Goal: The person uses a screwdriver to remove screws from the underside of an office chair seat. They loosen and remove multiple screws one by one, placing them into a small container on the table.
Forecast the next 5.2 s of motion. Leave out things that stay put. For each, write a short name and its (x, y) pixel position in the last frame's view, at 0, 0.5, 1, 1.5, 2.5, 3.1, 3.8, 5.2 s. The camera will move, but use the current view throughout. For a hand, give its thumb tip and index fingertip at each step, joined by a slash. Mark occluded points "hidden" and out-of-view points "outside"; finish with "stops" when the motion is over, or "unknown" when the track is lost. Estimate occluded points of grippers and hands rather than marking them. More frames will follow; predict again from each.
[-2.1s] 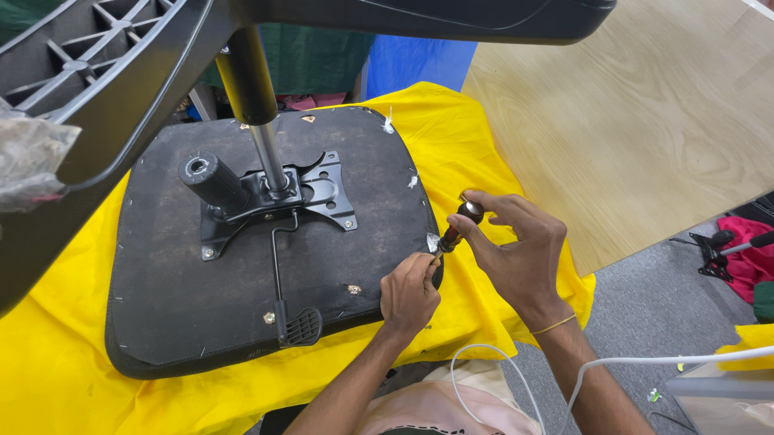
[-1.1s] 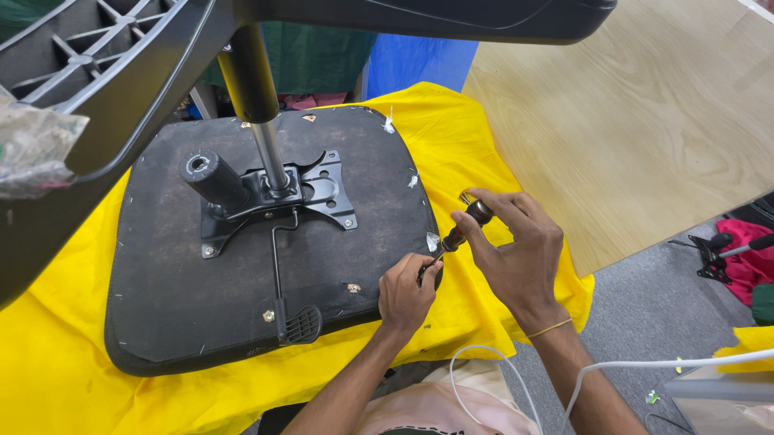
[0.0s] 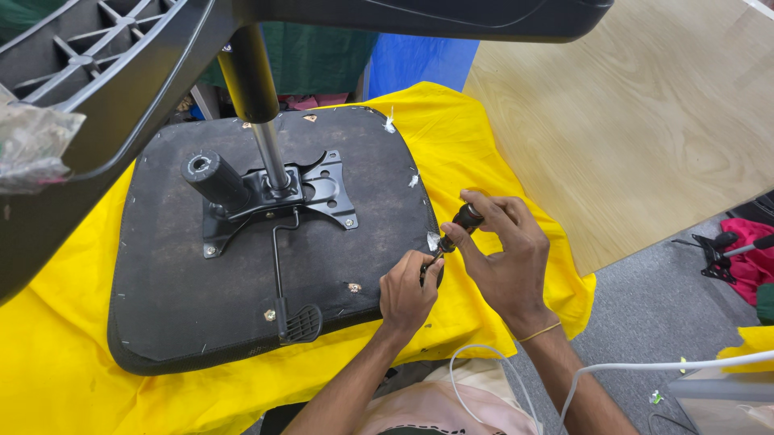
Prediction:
left hand: (442, 261)/(431, 264) (437, 263)/(431, 262) (435, 266)/(432, 260) (434, 268)/(431, 260) (434, 269)/(431, 263) (434, 269)/(431, 261) (432, 270)/(431, 262) (431, 277)/(431, 265)
right hand: (450, 230)/(467, 193) (452, 224)/(462, 191) (453, 217)/(466, 188) (457, 221)/(459, 187) (457, 212)/(462, 183) (450, 219)/(462, 187) (462, 214)/(462, 188) (450, 224)/(452, 188)

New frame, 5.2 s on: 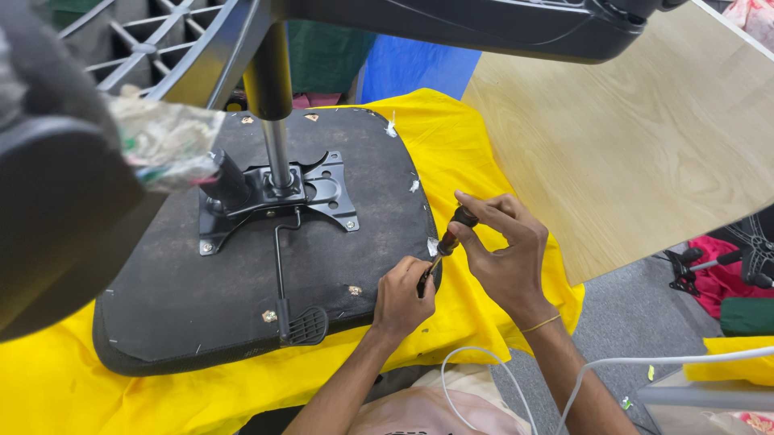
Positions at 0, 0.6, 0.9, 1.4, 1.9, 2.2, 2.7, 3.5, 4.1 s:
black and red screwdriver: (450, 239) (448, 240) (448, 239) (447, 240) (458, 242) (461, 246) (467, 246) (459, 248) (466, 243)
right hand: (455, 227)/(460, 192) (452, 224)/(467, 196) (457, 225)/(461, 194) (449, 228)/(462, 195) (463, 222)/(476, 197) (467, 233)/(475, 201) (472, 228)/(490, 204) (462, 240)/(467, 199) (464, 222)/(478, 195)

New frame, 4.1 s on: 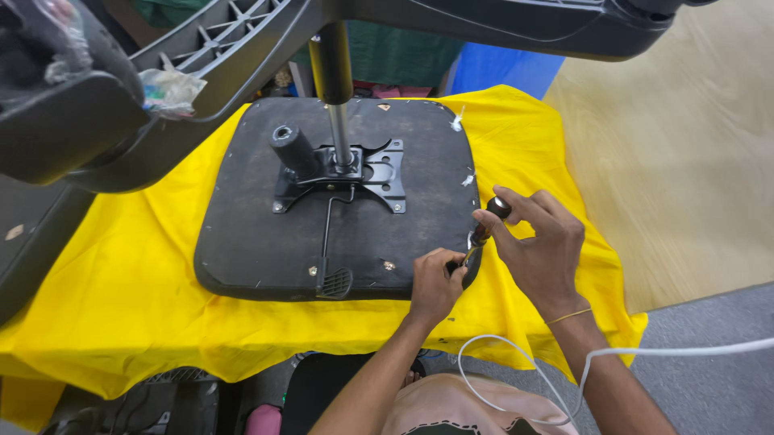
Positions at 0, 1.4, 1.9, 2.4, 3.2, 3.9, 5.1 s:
left hand: (464, 267)/(463, 258) (467, 273)/(467, 252) (470, 271)/(465, 261) (467, 273)/(464, 261) (463, 277)/(467, 255) (460, 307)/(483, 269) (461, 308)/(475, 268)
right hand: (483, 213)/(499, 188) (503, 194)/(501, 191) (485, 217)/(482, 185) (488, 218)/(501, 187) (492, 224)/(502, 192) (496, 208)/(514, 198) (470, 219)/(485, 187)

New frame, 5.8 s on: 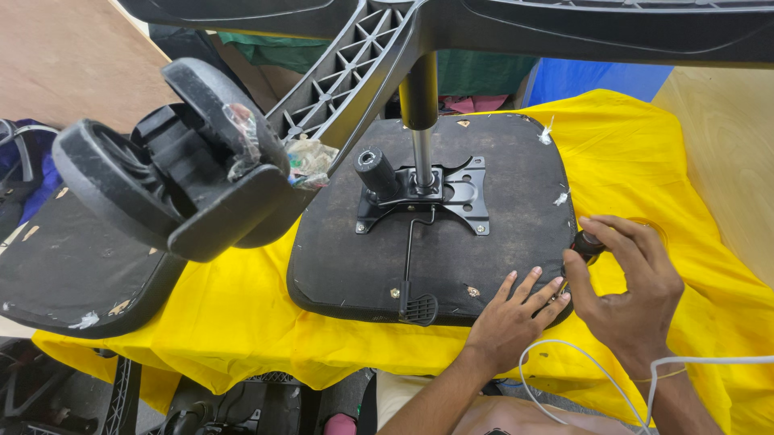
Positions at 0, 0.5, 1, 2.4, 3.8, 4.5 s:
black and red screwdriver: (579, 255) (585, 252) (578, 256) (597, 247) (585, 257) (583, 263)
left hand: (528, 354)/(566, 296) (527, 356)/(568, 297) (535, 342)/(567, 295) (527, 351)/(568, 294) (556, 299)/(554, 288) (560, 297)/(556, 291)
right hand: (574, 253)/(589, 225) (574, 245)/(599, 228) (566, 242)/(589, 212) (581, 236)/(615, 220) (608, 250)/(590, 228) (606, 258)/(596, 225)

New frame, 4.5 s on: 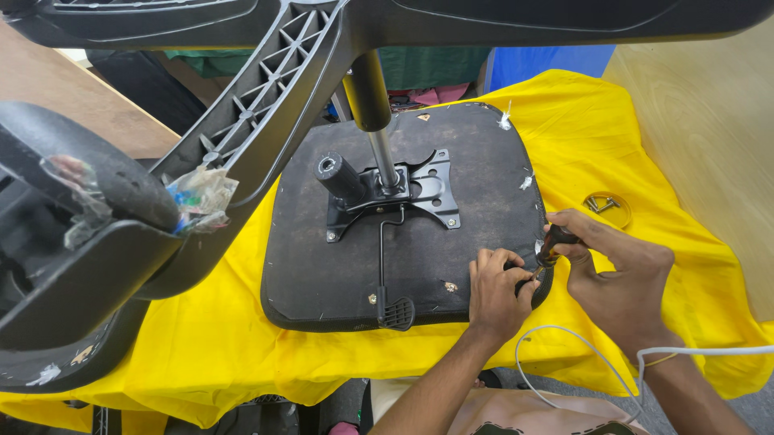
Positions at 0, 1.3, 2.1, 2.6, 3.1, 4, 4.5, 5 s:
black and red screwdriver: (550, 250) (541, 256) (545, 260) (562, 242) (572, 247) (556, 259) (566, 243) (567, 241)
right hand: (572, 243)/(558, 211) (536, 235)/(513, 247) (551, 248)/(543, 276) (578, 210)/(567, 248) (600, 213)/(572, 239) (578, 246)/(575, 280) (586, 204)/(577, 246) (594, 204)/(565, 243)

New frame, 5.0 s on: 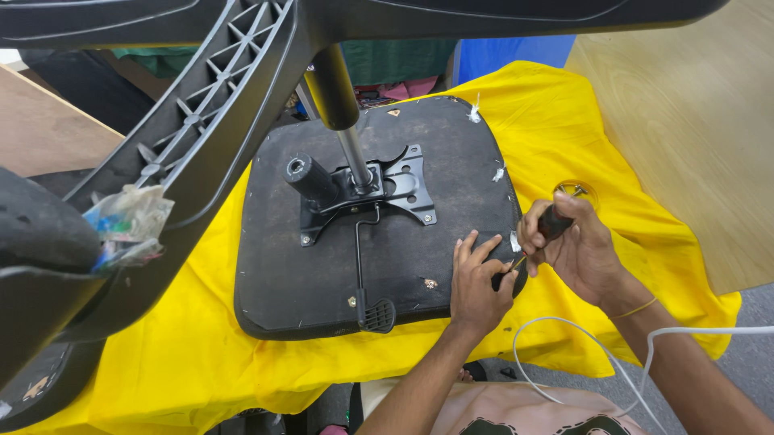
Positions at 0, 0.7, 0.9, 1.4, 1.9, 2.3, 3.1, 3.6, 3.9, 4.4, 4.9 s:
black and red screwdriver: (542, 233) (537, 242) (549, 236) (571, 246) (589, 286) (577, 312) (569, 297) (585, 283) (555, 256) (534, 143) (485, 37)
black office chair seat with wheeled base: (364, 193) (364, 193) (364, 193) (364, 193) (364, 193) (364, 193) (364, 193) (364, 193) (364, 193) (366, 179) (414, 168)
left hand: (512, 274)/(508, 272) (513, 274)/(508, 273) (514, 274)/(509, 274) (500, 321)/(502, 272) (487, 338)/(494, 293) (463, 333)/(447, 280) (454, 290)/(444, 271) (382, 34)/(346, 27) (380, 25)/(360, 16) (372, 33)/(362, 28) (375, 20)/(362, 9)
right hand: (565, 195)/(539, 235) (557, 210)/(536, 241) (582, 192)/(555, 213) (647, 201)/(583, 224) (549, 243)/(552, 256) (522, 290)/(522, 282) (513, 273)/(514, 264) (527, 252)/(531, 250) (517, 219)/(506, 208) (526, 97)/outside (406, 51)/outside

